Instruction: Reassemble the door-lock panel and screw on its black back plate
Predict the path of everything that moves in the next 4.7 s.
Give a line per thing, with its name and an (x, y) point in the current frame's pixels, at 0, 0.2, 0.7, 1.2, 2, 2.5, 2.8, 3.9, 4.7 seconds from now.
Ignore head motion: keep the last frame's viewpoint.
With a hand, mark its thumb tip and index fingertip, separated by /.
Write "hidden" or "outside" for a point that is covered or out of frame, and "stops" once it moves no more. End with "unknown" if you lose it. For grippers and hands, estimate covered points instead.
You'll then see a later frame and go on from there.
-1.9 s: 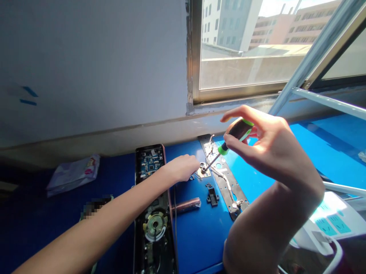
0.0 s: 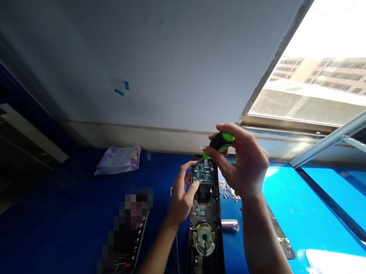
green and black screwdriver: (214, 148) (218, 147) (219, 152) (222, 153) (222, 156) (225, 158) (227, 157) (229, 159) (230, 158)
left hand: (197, 180)/(196, 164) (197, 181)/(196, 165) (197, 179)/(193, 157) stops
right hand: (206, 149)/(214, 131) (206, 145)/(221, 133) (207, 141)/(216, 142) (211, 138)/(219, 146) (216, 152)/(215, 138) (217, 151)/(213, 143) (215, 155)/(211, 144) (221, 154)/(217, 143) (220, 152)/(218, 142)

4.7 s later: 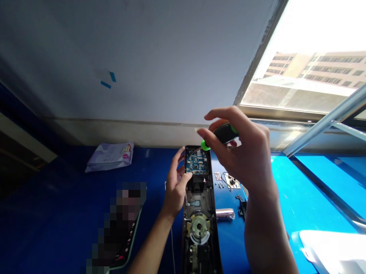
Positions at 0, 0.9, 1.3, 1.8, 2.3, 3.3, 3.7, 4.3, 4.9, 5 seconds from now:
green and black screwdriver: (216, 139) (213, 142) (215, 142) (219, 133) (276, 133) (298, 144) (292, 154) (297, 158) (260, 135) (254, 134)
left hand: (191, 171)/(185, 149) (190, 171)/(185, 150) (190, 171)/(185, 150) (192, 169)/(185, 149) (200, 167)/(200, 153) (227, 172)/(228, 180) (226, 178)/(229, 189) (232, 177)/(233, 185) (191, 168)/(190, 150) (191, 171)/(191, 153)
right hand: (206, 133)/(203, 123) (204, 135)/(202, 123) (206, 138)/(201, 125) (219, 138)/(212, 120) (262, 131)/(273, 112) (287, 139)/(288, 126) (287, 152)/(277, 139) (288, 155)/(282, 141) (250, 140)/(265, 116) (242, 139)/(257, 115)

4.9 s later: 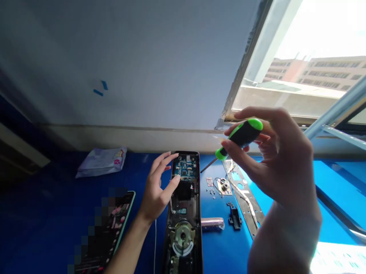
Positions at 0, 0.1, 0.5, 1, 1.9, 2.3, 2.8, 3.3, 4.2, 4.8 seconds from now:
green and black screwdriver: (233, 142) (225, 141) (176, 154) (173, 157) (175, 159) (174, 160) (183, 157) (189, 158) stops
left hand: (178, 173)/(178, 156) (178, 177)/(179, 158) (177, 187)/(182, 167) (177, 185)/(181, 173) (177, 184)/(182, 173) (176, 182)/(179, 171) stops
right hand: (225, 146)/(235, 123) (216, 146)/(227, 123) (173, 160)/(166, 142) (169, 161)/(164, 144) (163, 156)/(169, 156) (169, 154)/(159, 146) (175, 152)/(171, 145) (181, 151)/(171, 143) (186, 155)/(168, 135) (183, 152)/(172, 142)

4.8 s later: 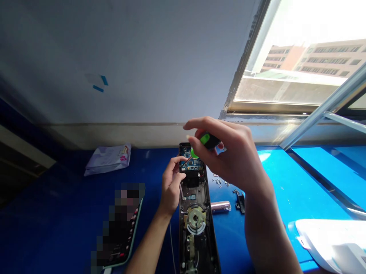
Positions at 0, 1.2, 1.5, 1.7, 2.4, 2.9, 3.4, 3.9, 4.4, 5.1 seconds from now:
green and black screwdriver: (202, 145) (286, 150) (280, 155) (283, 155) (220, 117) (213, 118) (211, 120) (211, 123) (220, 123) (221, 124)
left hand: (185, 173)/(187, 161) (230, 173)/(228, 181) (226, 180)/(227, 184) (225, 180)/(226, 186) (196, 157)/(197, 145) (196, 157)/(200, 149) (197, 157)/(200, 149) (197, 157)/(199, 151) (197, 155)/(200, 147) (195, 154)/(197, 147)
right hand: (195, 142)/(183, 133) (279, 148)/(268, 130) (275, 154)/(262, 138) (276, 155)/(265, 140) (217, 121)/(217, 94) (210, 123)/(210, 94) (208, 125)/(203, 103) (210, 127)/(201, 109) (208, 115)/(211, 120) (214, 124)/(207, 108)

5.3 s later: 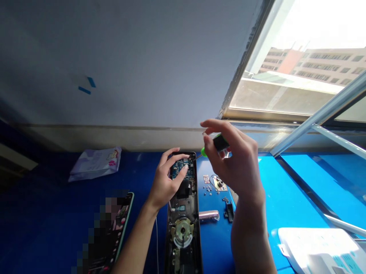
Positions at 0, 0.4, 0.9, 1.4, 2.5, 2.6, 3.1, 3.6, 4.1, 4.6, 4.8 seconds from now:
green and black screwdriver: (213, 145) (217, 147) (217, 145) (215, 145) (284, 161) (274, 166) (261, 169) (237, 168) (234, 169) (220, 160) (213, 166)
door-lock panel with circuit board and handle: (183, 231) (183, 231) (183, 231) (183, 231) (183, 231) (183, 231) (183, 231) (185, 226) (170, 210) (170, 194) (170, 193)
right hand: (207, 140)/(200, 131) (211, 140)/(205, 132) (212, 144)/(206, 124) (207, 143)/(205, 130) (279, 158)/(279, 141) (272, 163)/(266, 146) (258, 167)/(249, 153) (231, 170)/(227, 157) (228, 170)/(224, 157) (216, 158)/(220, 156) (209, 167)/(213, 166)

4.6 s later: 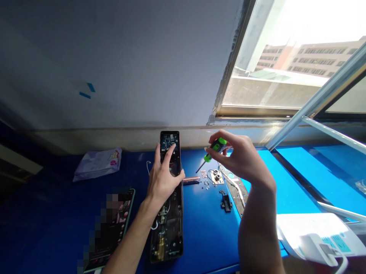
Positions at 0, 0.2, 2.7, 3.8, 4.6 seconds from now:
green and black screwdriver: (212, 152) (207, 159) (193, 196) stops
left hand: (180, 168)/(174, 145) (183, 173)/(173, 149) (155, 183)/(150, 168) (164, 190)/(160, 173) (157, 189)/(155, 174)
right hand: (207, 150)/(211, 148) (202, 159)/(206, 158) (195, 186)/(196, 192) (187, 197)/(190, 192) (189, 195)/(191, 190)

